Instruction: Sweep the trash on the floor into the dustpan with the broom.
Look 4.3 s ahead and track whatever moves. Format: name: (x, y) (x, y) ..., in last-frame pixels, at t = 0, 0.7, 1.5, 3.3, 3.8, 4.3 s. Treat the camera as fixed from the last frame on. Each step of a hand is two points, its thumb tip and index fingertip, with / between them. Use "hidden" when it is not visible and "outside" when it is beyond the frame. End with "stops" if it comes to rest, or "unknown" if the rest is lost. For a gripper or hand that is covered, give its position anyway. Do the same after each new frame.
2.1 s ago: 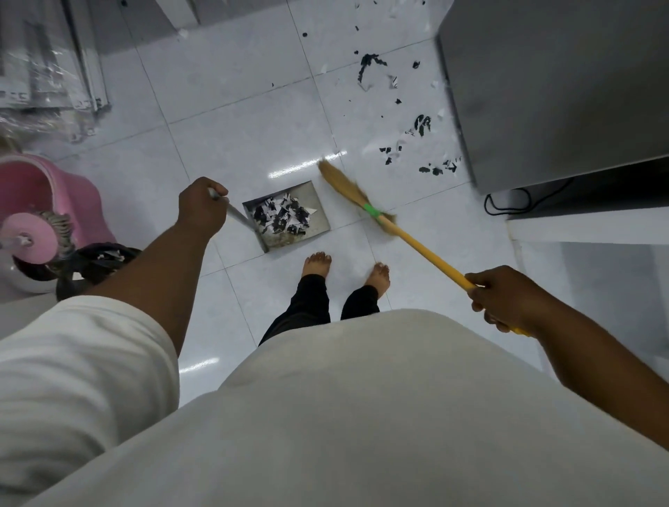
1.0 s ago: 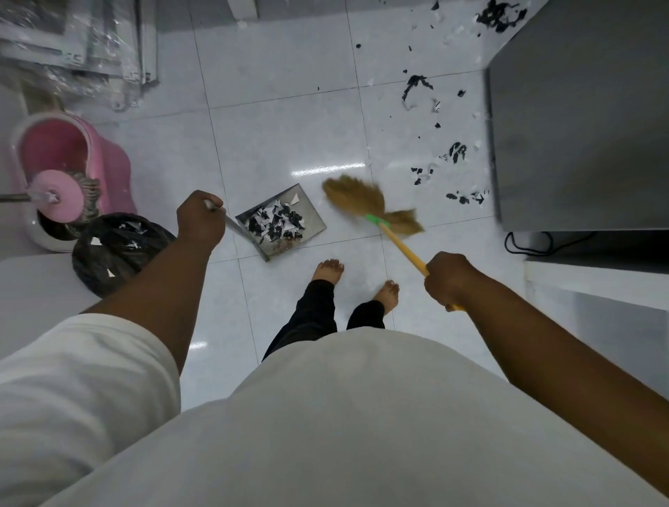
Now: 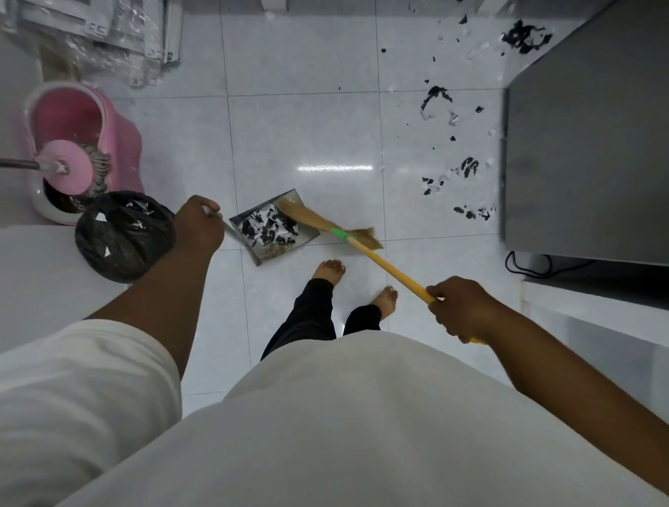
grass broom with yellow handle: (361, 247) (354, 237) (252, 167) (562, 230) (584, 224) (531, 160)
long-handled metal dustpan: (272, 227) (242, 253) (209, 272) (430, 162) (426, 127) (393, 102)
pile of black and white paper scraps: (269, 227) (237, 252) (207, 274) (428, 160) (424, 125) (392, 99)
left hand: (208, 215)/(220, 211) (174, 260)/(180, 254) (140, 316)/(141, 311) (367, 110)/(374, 105) (362, 76)/(372, 70) (322, 54)/(336, 43)
right hand: (438, 306)/(426, 302) (407, 295)/(406, 300) (323, 203)/(324, 204) (558, 283)/(556, 283) (578, 283)/(573, 284) (485, 203)/(486, 204)

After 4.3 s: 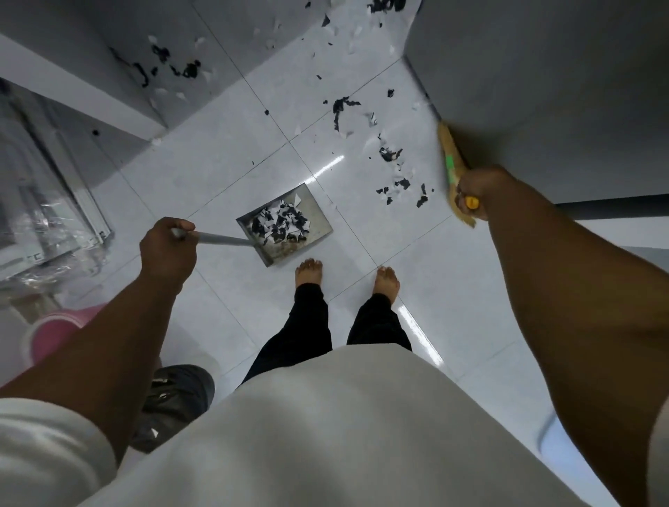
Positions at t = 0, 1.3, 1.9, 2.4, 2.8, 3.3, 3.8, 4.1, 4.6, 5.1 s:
grass broom with yellow handle: (453, 174) (411, 253) (396, 246) (414, 243) (434, 203) (376, 215) (363, 261) (309, 269) (364, 193) (402, 131)
long-handled metal dustpan: (283, 225) (275, 222) (284, 214) (275, 215) (267, 204) (259, 198) (241, 223) (237, 236) (223, 218) (235, 179)
pile of black and white paper scraps: (280, 223) (272, 221) (279, 212) (273, 214) (264, 205) (259, 198) (242, 221) (234, 235) (221, 218) (232, 178)
left hand: (191, 238)/(195, 228) (204, 204)/(205, 201) (225, 188)/(230, 185) (202, 193)/(208, 189) (190, 181)/(192, 174) (195, 176)/(198, 169) (158, 210)/(166, 202) (165, 219)/(168, 213) (144, 210)/(145, 204) (163, 173)/(166, 169)
right hand: (432, 242)/(437, 234) (464, 322)/(456, 325) (439, 320)/(428, 320) (493, 329)/(488, 306) (468, 255)/(469, 254) (460, 301)/(456, 277) (409, 337)/(403, 338) (400, 338)/(388, 334) (449, 271)/(448, 250) (446, 176)/(447, 178)

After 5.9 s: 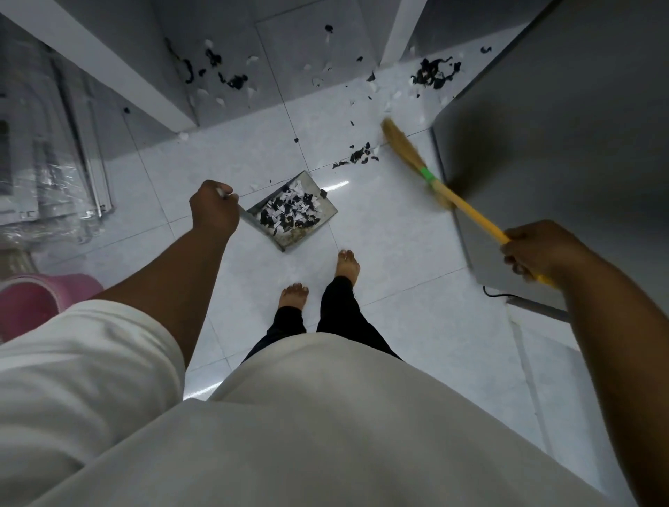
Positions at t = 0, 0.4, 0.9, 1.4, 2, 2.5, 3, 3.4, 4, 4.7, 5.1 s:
grass broom with yellow handle: (443, 190) (393, 179) (397, 163) (330, 212) (323, 140) (246, 202) (224, 173) (218, 222) (212, 259) (210, 224) (182, 283)
long-handled metal dustpan: (292, 211) (294, 198) (286, 205) (252, 232) (212, 245) (179, 257) (166, 264) (158, 270) (155, 285) (144, 306) (142, 314)
pile of black and white paper scraps: (291, 209) (291, 196) (286, 202) (252, 231) (212, 243) (177, 254) (163, 262) (155, 269) (153, 286) (141, 307) (140, 317)
left hand: (227, 195)/(228, 190) (234, 187)/(239, 182) (215, 210)/(215, 205) (193, 247)/(192, 244) (139, 274)/(140, 271) (119, 281)/(121, 275) (100, 292)/(103, 287) (97, 299)/(98, 295) (98, 322)/(100, 316) (89, 359)/(88, 356) (94, 354)/(94, 351)
right hand: (505, 252)/(501, 251) (449, 224)/(448, 229) (499, 215)/(484, 203) (410, 246)/(403, 245) (401, 173)/(401, 177) (329, 205)/(324, 203) (287, 196)/(294, 199) (324, 224)/(313, 211) (290, 263)/(290, 260) (290, 232)/(289, 219) (260, 263)/(257, 255)

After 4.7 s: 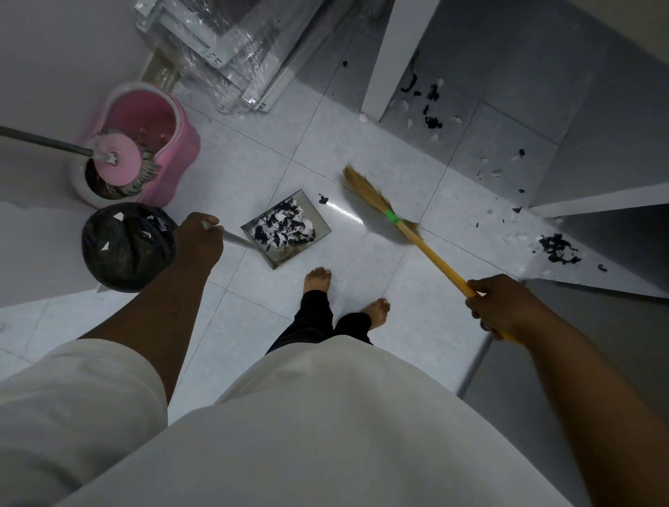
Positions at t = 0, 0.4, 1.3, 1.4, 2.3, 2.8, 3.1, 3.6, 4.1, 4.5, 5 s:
grass broom with yellow handle: (408, 232) (356, 251) (348, 241) (333, 249) (330, 247) (338, 245) (357, 222) (382, 192) (395, 203) (384, 209) (289, 259)
long-handled metal dustpan: (285, 228) (277, 231) (255, 239) (251, 240) (235, 250) (231, 251) (248, 236) (269, 189) (280, 183) (284, 215) (248, 311)
pile of black and white paper scraps: (283, 226) (274, 231) (250, 239) (248, 240) (231, 248) (228, 249) (247, 233) (262, 192) (266, 195) (270, 231) (243, 330)
left hand: (218, 227)/(218, 223) (223, 226)/(221, 222) (203, 237)/(202, 237) (206, 239)/(203, 237) (188, 259)/(194, 258) (169, 266)/(176, 270) (140, 281)/(142, 277) (171, 246)/(171, 241) (161, 228)/(162, 222) (194, 238)/(194, 242) (191, 369)/(182, 372)
right hand: (472, 299)/(467, 285) (441, 302)/(431, 289) (393, 291)/(393, 295) (402, 293)/(399, 300) (385, 293)/(383, 295) (420, 300)/(416, 290) (437, 283)/(433, 262) (465, 256)/(462, 254) (483, 271)/(477, 263) (472, 269)/(468, 257) (399, 281)/(387, 276)

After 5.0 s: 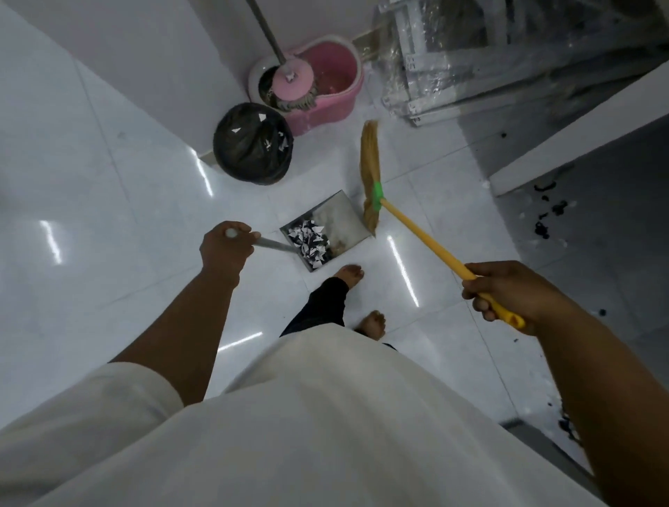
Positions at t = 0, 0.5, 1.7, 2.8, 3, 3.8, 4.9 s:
grass broom with yellow handle: (394, 210) (276, 253) (366, 233) (405, 209) (356, 213) (53, 327) (86, 318)
long-handled metal dustpan: (324, 231) (222, 270) (235, 237) (284, 246) (271, 259) (96, 406) (89, 409)
pile of black and white paper scraps: (309, 241) (211, 285) (223, 250) (276, 262) (266, 275) (104, 421) (97, 425)
left hand: (257, 236)/(250, 233) (152, 298)/(151, 297) (172, 259)/(171, 262) (224, 277)/(228, 282) (209, 294)/(211, 299) (69, 463)/(79, 462) (64, 462)/(72, 456)
right hand: (465, 288)/(457, 278) (357, 271)/(350, 272) (428, 274)/(426, 279) (478, 235)/(478, 242) (453, 227)/(446, 225) (117, 297)/(123, 288) (144, 306)/(146, 286)

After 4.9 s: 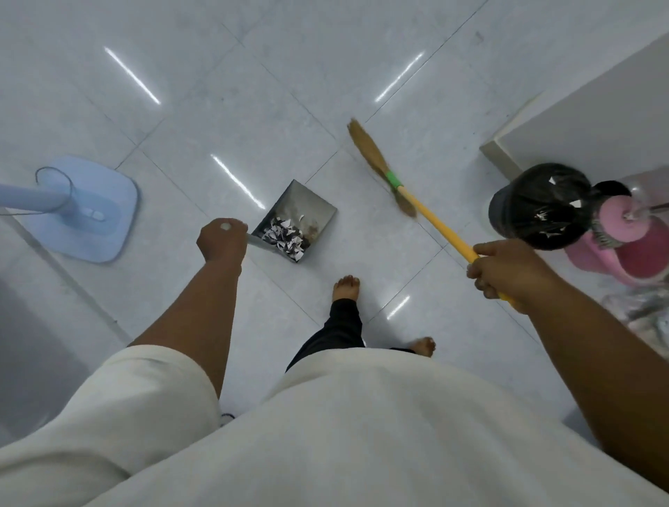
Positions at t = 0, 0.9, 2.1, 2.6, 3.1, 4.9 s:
grass broom with yellow handle: (408, 195) (591, 436) hidden outside outside hidden
long-handled metal dustpan: (294, 221) (549, 335) outside outside outside outside
pile of black and white paper scraps: (283, 236) (532, 330) outside outside outside outside
left hand: (240, 225)/(247, 228) (509, 282)/(513, 279) outside outside outside outside
right hand: (471, 275)/(472, 251) outside unknown

